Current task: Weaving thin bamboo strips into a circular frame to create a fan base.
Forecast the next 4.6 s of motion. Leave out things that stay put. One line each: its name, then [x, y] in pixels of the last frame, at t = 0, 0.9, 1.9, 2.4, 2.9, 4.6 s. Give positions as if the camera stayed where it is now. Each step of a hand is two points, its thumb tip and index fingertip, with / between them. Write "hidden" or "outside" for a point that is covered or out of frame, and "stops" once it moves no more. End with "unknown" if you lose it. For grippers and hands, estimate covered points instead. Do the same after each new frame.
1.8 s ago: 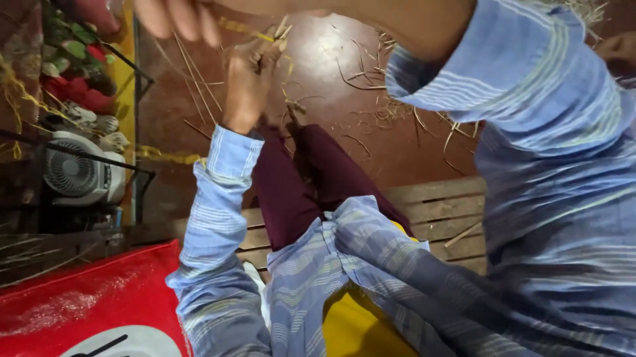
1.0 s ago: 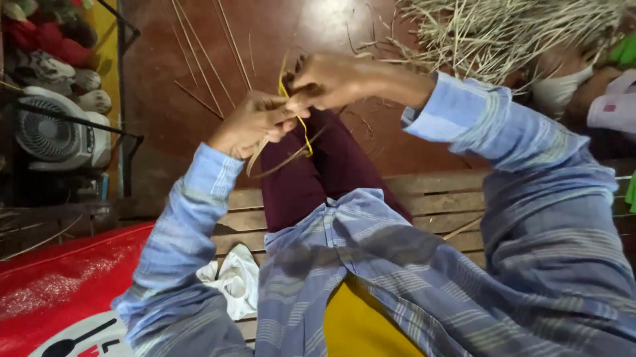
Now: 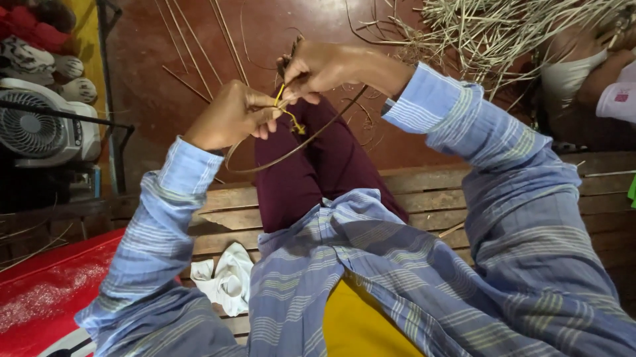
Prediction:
bamboo strip hoop: [296, 123] [311, 118] [328, 107] [324, 108] [306, 95] [331, 110]
yellow string: [283, 109] [290, 111] [292, 124] [291, 110] [289, 108] [310, 90]
left hand: [282, 114]/[279, 127] [289, 106]/[293, 112] [290, 120]/[289, 132] [295, 116]/[298, 111] [271, 89]/[279, 86] [291, 123]/[299, 118]
right hand: [293, 102]/[297, 107] [297, 94]/[309, 94] [285, 107]/[275, 95] [292, 102]/[292, 94] [304, 91]/[303, 94] [347, 40]/[353, 42]

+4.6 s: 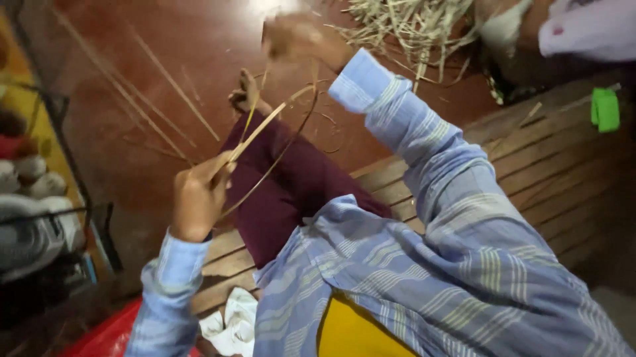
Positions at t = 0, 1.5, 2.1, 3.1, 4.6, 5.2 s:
bamboo strip hoop: [266, 139] [279, 145] [275, 136] [270, 142] [268, 151] [266, 132]
yellow string: [246, 124] [253, 139] [239, 152] [260, 144] [262, 149] [245, 146]
left hand: [231, 163]/[238, 155] [244, 170]/[250, 151] [231, 165]/[236, 145] [240, 172]/[256, 144] [234, 182]/[257, 146] [241, 159]/[255, 132]
right hand: [270, 65]/[276, 65] [267, 115]/[262, 110] [255, 163]/[243, 125] [263, 124]/[262, 129] [266, 129]/[261, 134] [267, 146]/[254, 113]

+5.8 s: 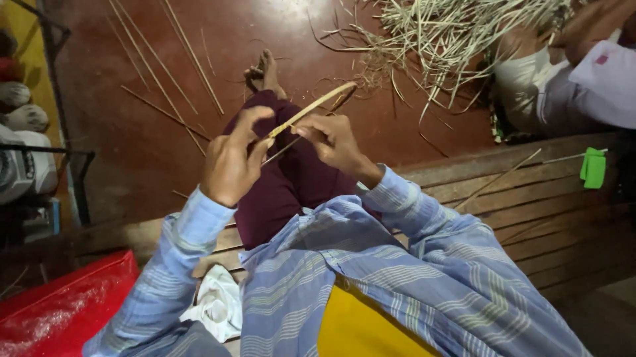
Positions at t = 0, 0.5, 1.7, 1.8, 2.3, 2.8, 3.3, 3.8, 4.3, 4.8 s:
left hand: [269, 140]/[277, 112] [272, 150]/[285, 139] [275, 144]/[281, 121] [273, 145]/[283, 134] [263, 149]/[278, 137] [271, 128]/[279, 114] [280, 148]/[286, 136] [277, 135]/[279, 121] [278, 143]/[283, 133] [271, 135]/[277, 120]
right hand: [296, 130]/[290, 133] [272, 111]/[265, 123] [298, 144]/[288, 146] [298, 137]/[290, 142] [289, 76]/[290, 91] [275, 142]/[277, 151] [256, 93]/[250, 98] [280, 149]/[282, 151] [259, 107]/[253, 114] [278, 142]/[276, 143]

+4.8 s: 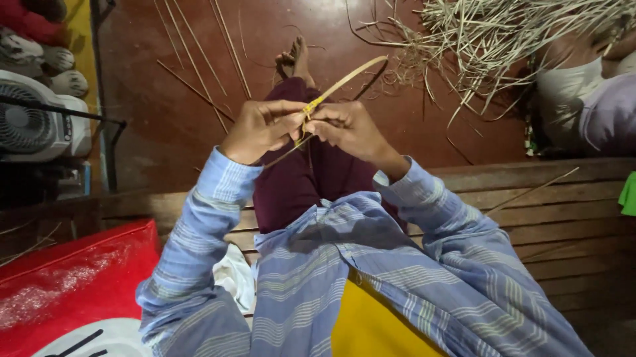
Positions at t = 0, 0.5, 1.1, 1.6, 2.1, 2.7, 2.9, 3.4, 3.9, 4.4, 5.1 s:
bamboo strip hoop: [324, 103] [328, 120] [319, 105] [324, 105] [334, 124] [317, 98] [321, 99] [337, 100] [322, 99] [320, 90] [325, 93]
yellow string: [308, 113] [320, 126] [304, 111] [309, 108] [305, 105] [299, 102] [310, 100] [307, 109] [303, 119] [307, 96] [305, 105]
left hand: [300, 120]/[308, 105] [310, 135]/[310, 126] [292, 124]/[300, 114] [301, 117]/[308, 111] [316, 137]/[306, 137] [295, 113]/[292, 116] [299, 115]/[299, 116] [303, 122]/[309, 112] [295, 111]/[303, 106] [290, 109]/[296, 101] [295, 109]/[300, 105]
right hand: [307, 128]/[305, 128] [291, 104]/[293, 108] [311, 122]/[309, 124] [302, 152]/[302, 136] [299, 120]/[302, 127] [308, 126]/[311, 134] [301, 136]/[293, 121] [304, 114]/[307, 122] [309, 93]/[311, 102] [310, 129]/[312, 132] [317, 106]/[308, 96]

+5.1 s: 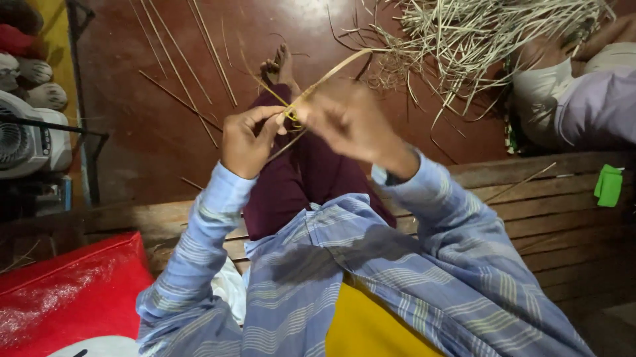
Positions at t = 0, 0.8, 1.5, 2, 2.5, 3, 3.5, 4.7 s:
bamboo strip hoop: [310, 99] [319, 104] [315, 109] [321, 105] [325, 116] [310, 107] [328, 118] [301, 107]
yellow string: [291, 111] [300, 109] [302, 114] [306, 113] [306, 122] [288, 113] [302, 129] [323, 133]
left hand: [282, 116]/[287, 111] [287, 114]/[284, 111] [292, 116]/[290, 119] [289, 111]/[293, 120] [300, 122]/[299, 117] [281, 107]/[282, 116] [295, 115]/[294, 133] [317, 113]/[305, 128]
right hand: [303, 111]/[294, 102] [309, 137]/[298, 130] [346, 89]/[324, 75] [295, 139]/[296, 127] [331, 85]/[310, 91] [300, 135]/[295, 134] [287, 94]/[277, 94] [320, 118]/[317, 113]

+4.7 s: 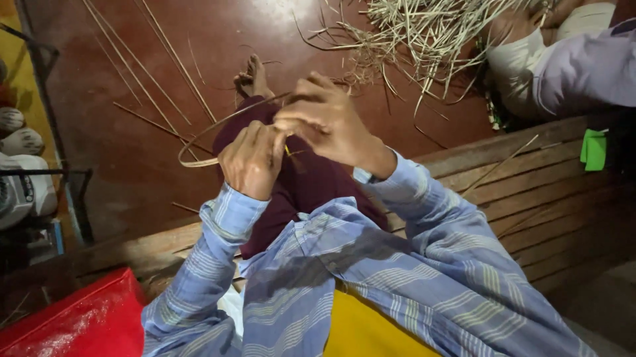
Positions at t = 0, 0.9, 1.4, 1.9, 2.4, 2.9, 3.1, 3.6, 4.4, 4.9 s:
bamboo strip hoop: [260, 125] [266, 152] [277, 152] [278, 158] [272, 156] [267, 159] stops
yellow string: [287, 147] [279, 127] [277, 125] [283, 141] [260, 128] [265, 142] [260, 145] [264, 156] [263, 157] [257, 153]
left hand: [277, 128]/[270, 144] [272, 118]/[271, 134] [276, 118]/[282, 120] [280, 138]/[278, 131] [258, 130]/[258, 126] [259, 144]/[261, 140] [260, 147]/[261, 146] [259, 142]/[262, 149] [258, 146]/[260, 154] [252, 143]/[255, 152]
right hand: [280, 133]/[277, 129] [287, 137]/[290, 146] [290, 128]/[290, 142] [301, 101]/[282, 105] [266, 146]/[265, 141] [266, 143]/[266, 144] [260, 146]/[264, 146] [253, 168]/[275, 140] [266, 158]/[272, 152] [262, 152]/[271, 154]

